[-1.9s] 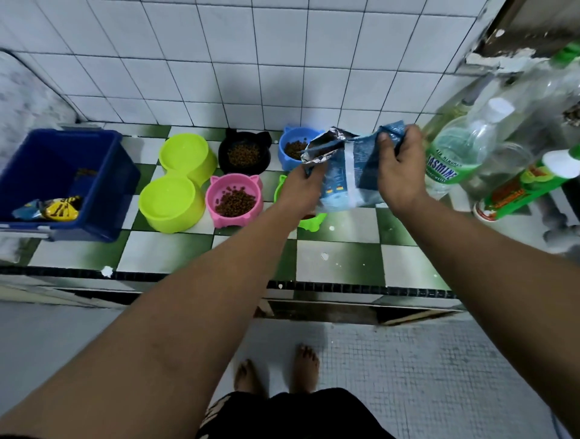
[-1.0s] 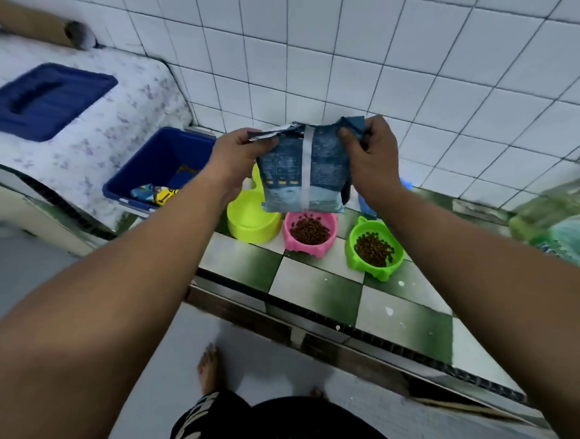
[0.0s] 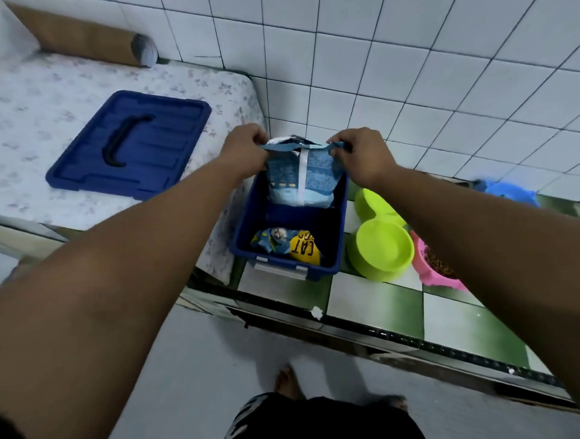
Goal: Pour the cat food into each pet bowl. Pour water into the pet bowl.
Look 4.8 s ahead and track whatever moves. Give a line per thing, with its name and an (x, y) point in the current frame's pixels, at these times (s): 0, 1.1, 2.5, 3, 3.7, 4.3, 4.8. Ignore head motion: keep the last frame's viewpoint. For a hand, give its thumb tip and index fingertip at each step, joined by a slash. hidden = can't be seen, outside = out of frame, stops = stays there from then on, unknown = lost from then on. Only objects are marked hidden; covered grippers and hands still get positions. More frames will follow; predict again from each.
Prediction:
blue cat food bag: (304, 174) (298, 217) (291, 219) stops
left hand: (270, 159)/(266, 148) (297, 215)/(287, 210) (470, 220)/(467, 204) outside outside outside outside
right hand: (335, 150)/(330, 149) (308, 241)/(307, 219) (504, 211)/(504, 213) outside outside outside outside

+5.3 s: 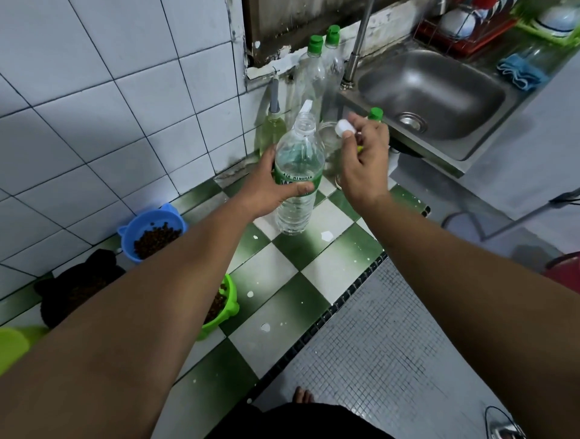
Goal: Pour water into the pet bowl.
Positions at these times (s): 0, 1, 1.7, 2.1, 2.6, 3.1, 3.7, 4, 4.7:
clear water bottle with green label: (298, 177) (301, 178) (260, 160) (182, 180) (91, 247) (94, 276) (102, 282) (99, 286) (102, 288)
white bottle cap: (344, 129) (326, 243) hidden hidden hidden hidden hidden hidden hidden
left hand: (316, 187)/(291, 146) (320, 193)/(289, 148) (289, 172)/(242, 150) (207, 187)/(151, 179) (80, 255)/(45, 263) (13, 296)/(35, 306) (30, 300)/(48, 314) (30, 303)/(49, 316) (39, 304)/(64, 310)
right hand: (348, 132)/(348, 120) (325, 250)/(330, 238) (260, 231)/(293, 183) (200, 263)/(218, 212) (145, 298)/(140, 244) (150, 297)/(120, 252) (160, 291)/(116, 255) (157, 292)/(111, 257) (160, 292)/(110, 258)

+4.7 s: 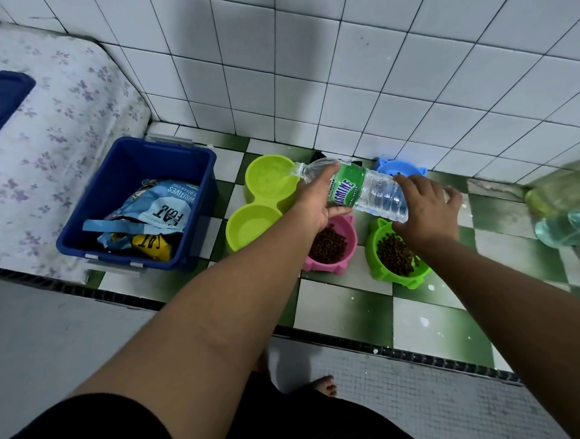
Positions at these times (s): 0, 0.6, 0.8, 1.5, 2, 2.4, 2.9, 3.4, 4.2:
clear water bottle with green label: (352, 188) (353, 188) (353, 189) (356, 178) (352, 206) (344, 230) (341, 235) stops
left hand: (345, 169)/(335, 183) (346, 168)/(328, 179) (346, 169)/(329, 181) (348, 155)/(317, 157) (343, 190)/(312, 197) (329, 215)/(304, 223) (327, 222)/(310, 228) (329, 225)/(318, 230) (325, 223)/(312, 229)
right hand: (396, 226)/(399, 177) (399, 226)/(401, 176) (398, 227)/(401, 177) (387, 225)/(404, 180) (389, 251)/(402, 205) (391, 267)/(398, 223) stops

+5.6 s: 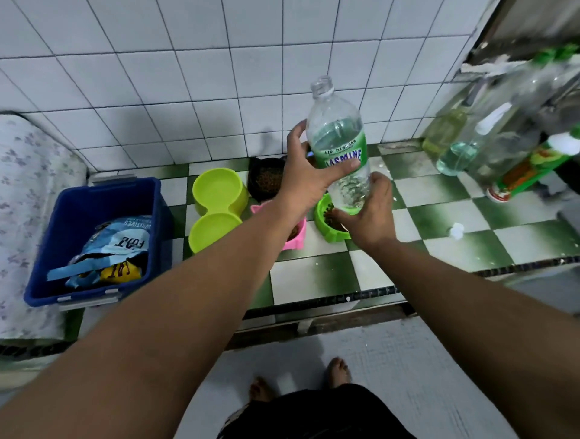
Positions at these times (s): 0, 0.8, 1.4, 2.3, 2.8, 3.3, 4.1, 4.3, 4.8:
clear water bottle with green label: (339, 149) (445, 162) (454, 171) (469, 165) (464, 167) (463, 168) (462, 168) (464, 168) (476, 164)
white bottle cap: (456, 231) (462, 230) (465, 229) (554, 105) (543, 109) (537, 112) (529, 114) stops
left hand: (358, 167)/(316, 129) (491, 181)/(457, 147) (487, 189)/(469, 151) (519, 171)/(488, 132) (504, 174)/(485, 137) (506, 176)/(488, 140) (507, 177)/(487, 143) (512, 178)/(493, 143) (425, 150)/(444, 168)
right hand: (335, 214)/(368, 179) (442, 200)/(469, 186) (450, 236)/(455, 224) (533, 116)/(538, 102) (513, 113)/(531, 99) (514, 113)/(532, 116) (511, 119)/(525, 118) (509, 123)/(526, 121) (477, 103)/(500, 80)

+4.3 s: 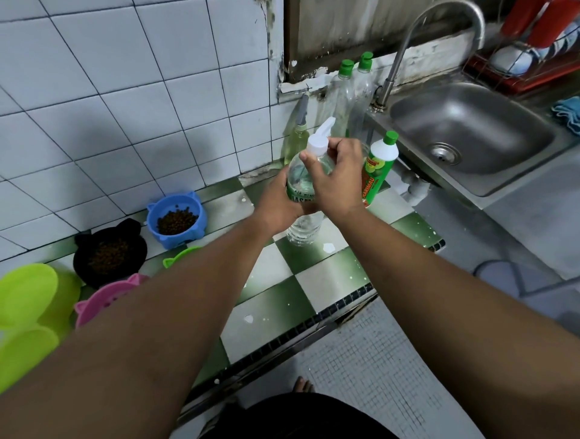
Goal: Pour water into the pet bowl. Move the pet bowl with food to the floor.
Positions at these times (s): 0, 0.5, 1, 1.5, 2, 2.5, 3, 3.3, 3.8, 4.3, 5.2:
pink cat-ear pet bowl: (109, 299) (109, 299) (109, 299) (119, 316) (134, 313) (135, 321) (103, 384) outside hidden hidden hidden
green cat-ear pet bowl: (182, 256) (182, 256) (182, 256) (198, 278) (204, 277) (209, 282) (203, 317) (146, 378) outside hidden hidden
left hand: (329, 207)/(310, 170) (244, 193)/(264, 211) (113, 310)/(96, 297) (112, 332)/(82, 322) (111, 331)/(102, 310) (102, 330)/(99, 306) (59, 403)/(53, 371) outside unknown
right hand: (304, 154)/(322, 146) (234, 155)/(247, 125) (205, 272)/(229, 251) (218, 283)/(223, 280) (224, 278)/(224, 256) (232, 287)/(235, 260) (230, 317)/(224, 284) (174, 368)/(163, 333) outside unknown

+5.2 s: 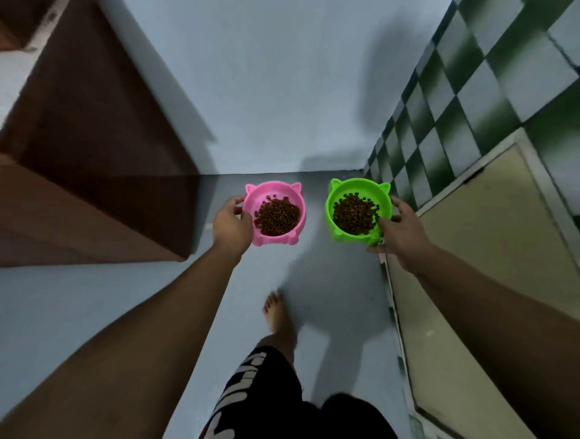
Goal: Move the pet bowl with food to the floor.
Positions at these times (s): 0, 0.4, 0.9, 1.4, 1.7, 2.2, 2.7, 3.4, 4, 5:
pink cat-ear pet bowl: (275, 213) (283, 178) (284, 192) (286, 188) (286, 190) (287, 189) (287, 189) (287, 189) (287, 189) hidden
green cat-ear pet bowl: (358, 210) (329, 171) (320, 187) (316, 188) (315, 190) (315, 189) (315, 189) (315, 189) (315, 189) hidden
left hand: (245, 213)/(248, 202) (266, 174)/(265, 168) (274, 190)/(272, 186) (275, 187)/(275, 183) (276, 187)/(276, 185) (286, 179)/(282, 173) (292, 148)/(291, 139) (341, 242)/(340, 220) outside unknown
right hand: (377, 221)/(384, 197) (341, 178)/(345, 164) (328, 191)/(330, 181) (324, 191)/(326, 181) (324, 194)/(325, 188) (319, 175)/(328, 165) (329, 137)/(339, 120) (411, 234)/(434, 204) outside unknown

